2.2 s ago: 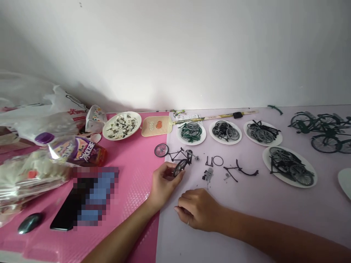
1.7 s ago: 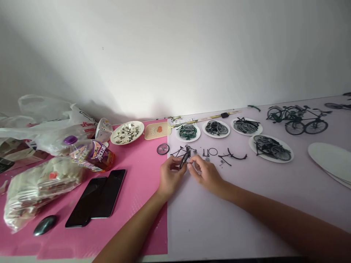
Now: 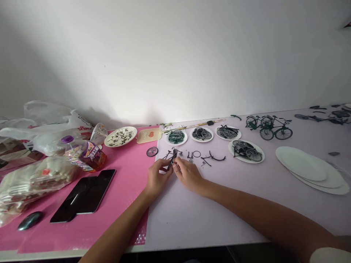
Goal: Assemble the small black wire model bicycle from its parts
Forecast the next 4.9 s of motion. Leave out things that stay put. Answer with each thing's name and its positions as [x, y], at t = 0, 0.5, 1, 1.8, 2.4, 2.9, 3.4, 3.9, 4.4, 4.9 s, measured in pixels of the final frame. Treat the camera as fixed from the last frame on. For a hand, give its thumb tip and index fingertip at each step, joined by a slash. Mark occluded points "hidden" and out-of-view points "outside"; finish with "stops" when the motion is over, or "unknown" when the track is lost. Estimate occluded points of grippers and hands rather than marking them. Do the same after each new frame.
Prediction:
left hand: [173, 166]/[171, 163] [173, 167]/[172, 165] [172, 166]/[170, 163] [172, 167]/[171, 165] [171, 166]/[172, 160] [172, 167]/[172, 157] stops
right hand: [175, 165]/[174, 167] [176, 164]/[176, 169] [174, 166]/[174, 162] [175, 165]/[176, 166] [175, 163]/[176, 165] [176, 161]/[174, 160] [178, 157]/[175, 157] [177, 159]/[175, 159] [176, 161]/[174, 161] [175, 162]/[174, 163]

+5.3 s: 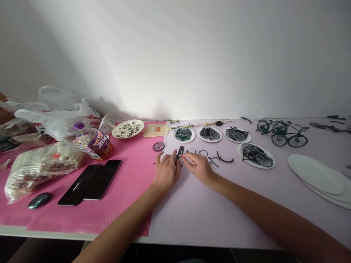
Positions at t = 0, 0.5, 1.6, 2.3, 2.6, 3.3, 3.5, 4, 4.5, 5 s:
left hand: [178, 161]/[179, 149] [178, 161]/[179, 151] [178, 161]/[179, 150] [178, 161]/[180, 150] [178, 161]/[179, 151] [178, 161]/[180, 151] [178, 161]/[180, 151] [177, 160]/[180, 157] stops

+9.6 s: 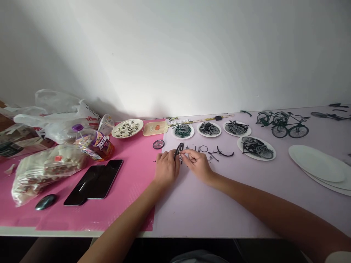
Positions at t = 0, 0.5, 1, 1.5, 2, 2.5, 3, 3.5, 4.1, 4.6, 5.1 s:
black model bicycle frame with wheel: [179, 150] [165, 151] [173, 144] [171, 151] [169, 153] [168, 151] [167, 152] [163, 153] stops
small black forked wire bicycle part: [213, 155] [213, 155] [213, 155] [213, 155] [214, 155] [213, 152] [204, 150] [196, 160] [191, 157] [191, 157] [197, 164]
left hand: [177, 157]/[178, 156] [161, 140]/[166, 144] [173, 135]/[173, 137] [173, 140]/[172, 143] [169, 142]/[166, 138] [166, 143]/[163, 140] [163, 141]/[164, 140] [198, 161]/[200, 161] [192, 156]/[192, 156] [192, 156]/[193, 156] [199, 160]/[201, 159]
right hand: [183, 156]/[181, 156] [187, 152]/[187, 145] [205, 147]/[206, 147] [212, 147]/[211, 148] [218, 152]/[218, 152] [216, 148]/[217, 152] [209, 147]/[212, 152] [202, 158]/[202, 162] [198, 166]/[199, 168] [198, 166]/[198, 167] [199, 157]/[199, 157]

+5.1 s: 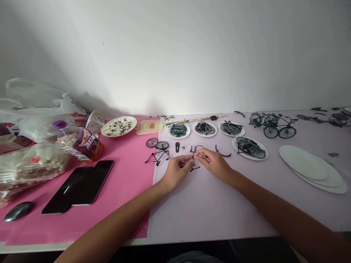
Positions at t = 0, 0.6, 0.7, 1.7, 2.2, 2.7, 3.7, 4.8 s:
small black forked wire bicycle part: [194, 165] [194, 166] [195, 166] [194, 167] [194, 164] [188, 160] stops
left hand: [196, 160]/[197, 159] [198, 162]/[198, 160] [198, 162]/[198, 160] [198, 162]/[197, 162] [198, 163]/[195, 162] [196, 160]/[193, 158] [190, 155]/[187, 153] [189, 152]/[182, 151]
right hand: [196, 157]/[195, 157] [195, 158]/[194, 158] [195, 158]/[194, 159] [194, 158]/[195, 160] [194, 159]/[196, 159] [196, 157]/[197, 157] [194, 163]/[195, 165] [195, 160]/[195, 161]

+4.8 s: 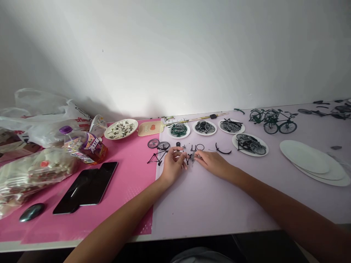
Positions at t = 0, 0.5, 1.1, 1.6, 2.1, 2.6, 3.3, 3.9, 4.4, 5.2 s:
small black forked wire bicycle part: [187, 158] [192, 164] [193, 165] [193, 166] [195, 166] stops
left hand: [189, 151]/[182, 150] [196, 158]/[191, 151] [197, 159]/[192, 152] stops

